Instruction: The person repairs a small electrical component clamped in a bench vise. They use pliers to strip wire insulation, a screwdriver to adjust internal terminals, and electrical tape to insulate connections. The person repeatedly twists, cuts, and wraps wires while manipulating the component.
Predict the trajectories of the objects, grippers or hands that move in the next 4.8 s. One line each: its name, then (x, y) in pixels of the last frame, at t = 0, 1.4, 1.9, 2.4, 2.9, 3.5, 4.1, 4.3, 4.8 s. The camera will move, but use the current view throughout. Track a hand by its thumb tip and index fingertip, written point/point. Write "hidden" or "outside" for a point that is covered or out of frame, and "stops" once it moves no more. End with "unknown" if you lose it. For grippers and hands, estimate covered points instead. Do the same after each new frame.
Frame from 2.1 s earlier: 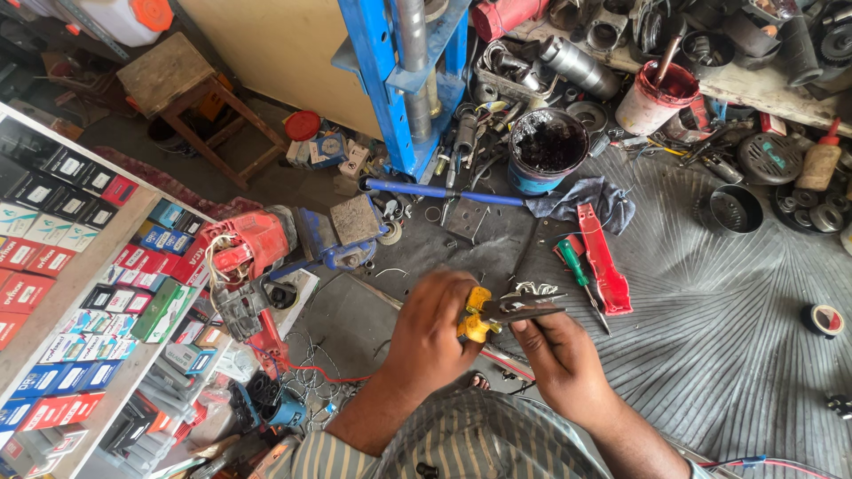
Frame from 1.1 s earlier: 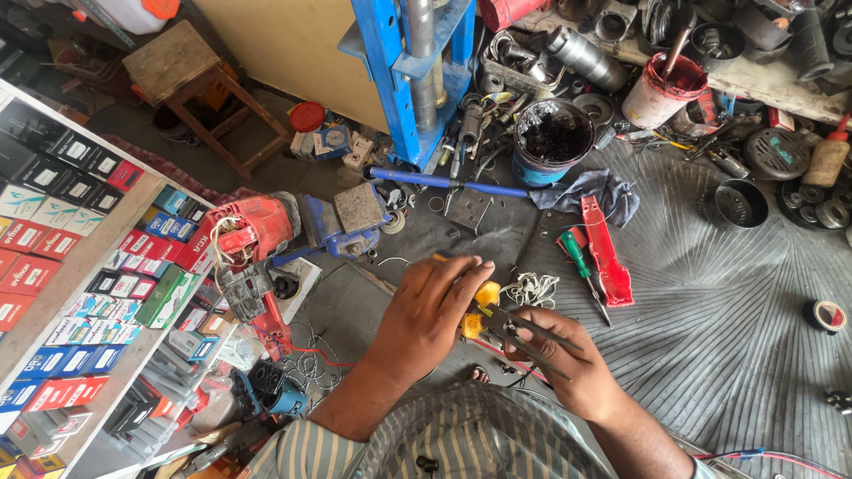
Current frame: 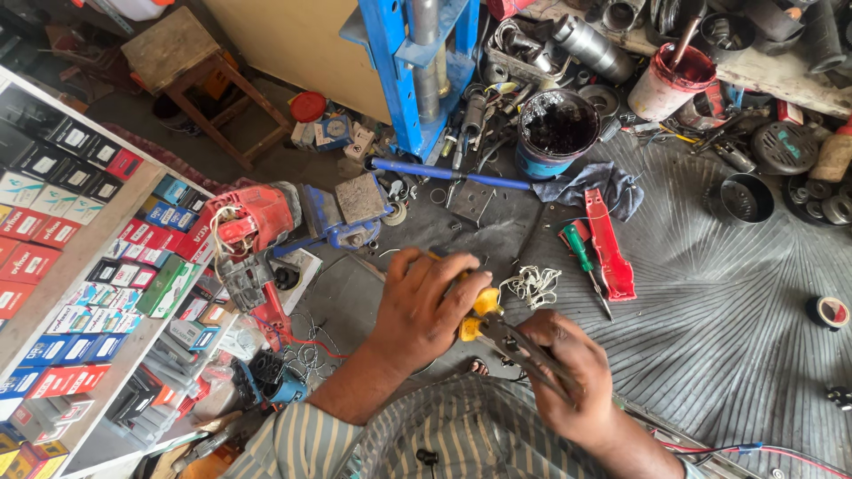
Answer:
yellow-handled pliers: (487, 321) (456, 271) (468, 299) (481, 294) (452, 268) (476, 249) (489, 292) (489, 288) (474, 237)
black wire: hidden (511, 276) (512, 293) (523, 298) (538, 296) (543, 280) (530, 293) (529, 289) (549, 275)
left hand: (479, 292)/(485, 272) (451, 287)/(441, 264) (471, 321)/(458, 301) (476, 309)/(469, 285) (492, 288)/(482, 277) (483, 276)/(478, 227) (485, 307)/(489, 280) (494, 305)/(484, 290) (487, 254)/(468, 239)
right hand: (525, 351)/(522, 342) (485, 274)/(487, 251) (475, 330)/(502, 309) (485, 303)/(518, 310) (499, 285)/(532, 310) (531, 288)/(520, 302) (491, 313)/(517, 305) (486, 300)/(530, 311) (528, 283)/(534, 292)

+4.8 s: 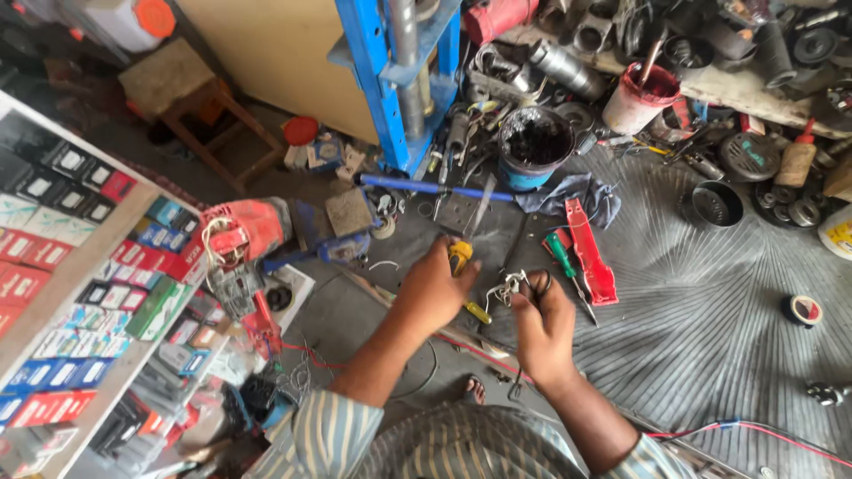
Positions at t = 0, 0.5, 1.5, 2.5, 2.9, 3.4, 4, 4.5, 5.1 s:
yellow-handled pliers: (462, 249) (484, 246) hidden (479, 251) stops
black wire: (535, 283) (533, 299) (355, 333) (285, 335) (310, 333) (293, 336) (316, 349) (303, 354) (328, 361)
left hand: (476, 265)/(457, 252) (491, 274)/(500, 273) (380, 326)/(392, 328) (344, 329)/(345, 327) (356, 335)/(359, 340) (339, 345)/(336, 340) (337, 358)/(333, 347) (343, 360)/(344, 352) (343, 376)/(349, 368)
right hand: (516, 292)/(522, 301) (511, 307)/(503, 304) (406, 329)/(388, 323) (371, 331)/(347, 306) (382, 316)/(354, 305) (365, 329)/(350, 308) (374, 333)/(369, 336) (370, 341)/(357, 327) (388, 351)/(388, 352)

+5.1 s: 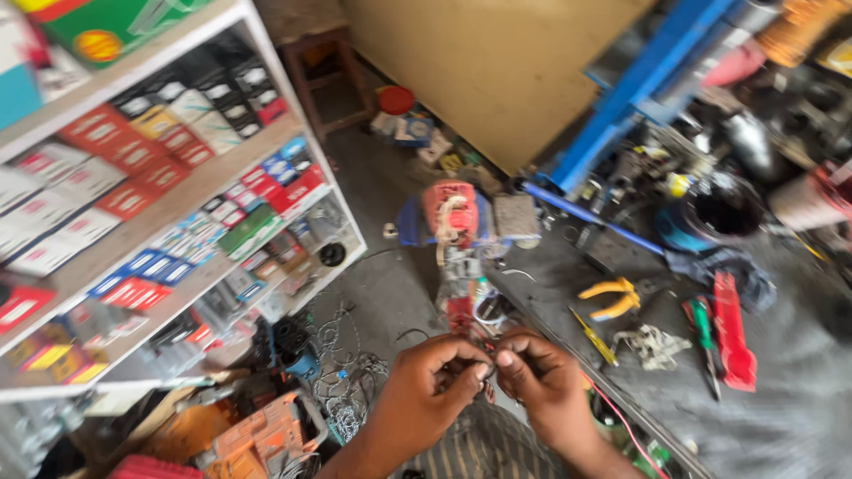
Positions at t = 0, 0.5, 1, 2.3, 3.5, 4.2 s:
yellow tester screwdriver: (595, 339) (595, 339) (561, 316) (417, 350) (426, 289) (443, 282)
black wire: (490, 358) (542, 381) (677, 392) (455, 370) stops
red wire: (521, 359) (521, 359) (521, 359) (485, 350) (469, 333) (468, 329)
left hand: (483, 372)/(486, 366) (530, 400)/(527, 389) (593, 361)/(591, 357) (419, 366)/(430, 352) (431, 309)/(431, 271) (440, 299)/(442, 266)
right hand: (503, 357)/(499, 357) (524, 413)/(518, 377) (664, 413)/(655, 410) (501, 349)/(503, 337) (476, 335)/(475, 325) (474, 334)/(471, 326)

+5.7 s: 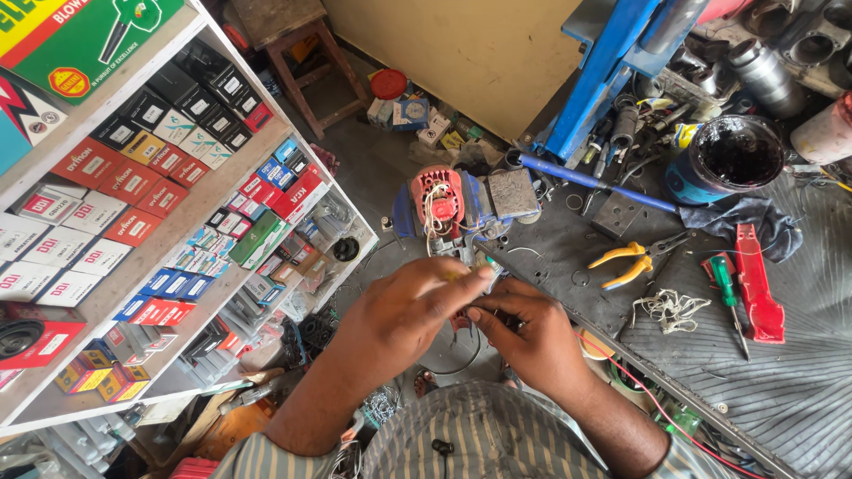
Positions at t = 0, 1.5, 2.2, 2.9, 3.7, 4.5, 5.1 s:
yellow tester screwdriver: hidden (396, 260) (406, 262) (403, 253) (370, 234) (426, 236) (431, 241)
red wire: (467, 317) (460, 311) (463, 307) (478, 309) (492, 312) (481, 324) (482, 324)
small black tool switch: (450, 250) (450, 250) (450, 250) (450, 250) (454, 260) (448, 276) (449, 278)
left hand: (457, 302)/(489, 266) (440, 259)/(422, 225) (446, 259)/(431, 253) (439, 245)/(421, 202) (382, 224)/(359, 168) (445, 244)/(435, 194) (449, 253)/(441, 205)
right hand: (473, 316)/(473, 309) (466, 316)/(468, 305) (466, 308)/(472, 306) (493, 297)/(502, 292) (462, 279)/(458, 247) (457, 289)/(451, 263) (456, 291)/(452, 265)

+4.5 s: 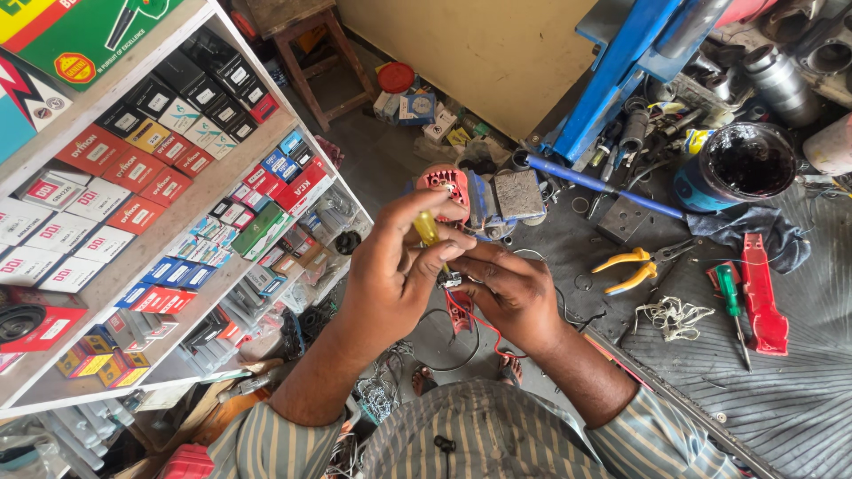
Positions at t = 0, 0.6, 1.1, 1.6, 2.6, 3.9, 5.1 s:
yellow-handled pliers: (642, 263) (642, 263) (642, 263) (642, 263) (642, 263) (642, 263) (625, 296)
yellow tester screwdriver: (430, 236) (435, 241) (446, 247) (445, 246) (453, 320) (610, 376) (670, 260)
black wire: (467, 358) (467, 358) (467, 358) (467, 358) (510, 328) (598, 371) (680, 323)
red wire: (482, 325) (483, 325) (482, 325) (481, 325) hidden (501, 334) (501, 334)
left hand: (449, 245)/(440, 194) (453, 254)/(446, 205) (444, 263)/(459, 224) (448, 255)/(459, 199) (495, 325)/(478, 325) (590, 380)/(574, 369) (637, 312)/(624, 308)
right hand: (459, 289)/(455, 263) (458, 290)/(455, 265) (460, 290)/(455, 268) (459, 290)/(456, 264) (501, 332)/(506, 315) (596, 378)/(595, 368) (677, 318)/(659, 317)

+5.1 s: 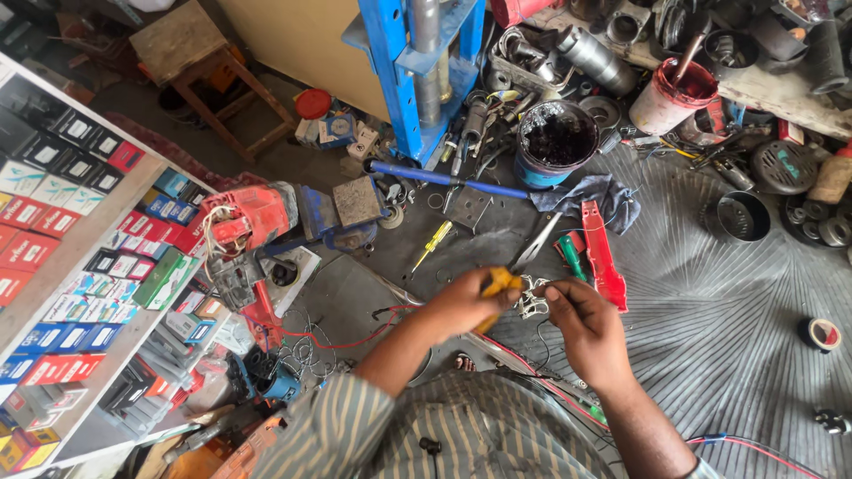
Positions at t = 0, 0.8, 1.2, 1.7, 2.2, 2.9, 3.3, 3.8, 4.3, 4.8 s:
yellow-handled pliers: (505, 281) (498, 294) (499, 297) (464, 257) (478, 253) stops
yellow tester screwdriver: (431, 245) (431, 245) (431, 245) (431, 245) (431, 245) (431, 245) (407, 282) (377, 327) (179, 347) (183, 306)
black wire: (543, 298) (523, 285) (521, 284) (530, 303) (509, 301) (514, 309) (497, 324) (451, 350) (318, 331) (316, 331)
left hand: (519, 295)/(516, 292) (511, 312)/(504, 284) (521, 319)/(503, 301) (475, 272)/(458, 259) (495, 295)/(499, 300) (441, 254)/(439, 240) (447, 227)/(450, 225) (411, 349)/(395, 295) (257, 340)/(254, 332) (283, 303)/(268, 288)
right hand: (550, 293)/(539, 295) (531, 285)/(527, 284) (529, 284)/(525, 282) (539, 294)/(525, 304) (518, 308)/(510, 307) (523, 305)/(505, 315) (500, 337)/(490, 330) (464, 356)/(460, 343) (338, 327)/(341, 318) (336, 332)/(336, 321)

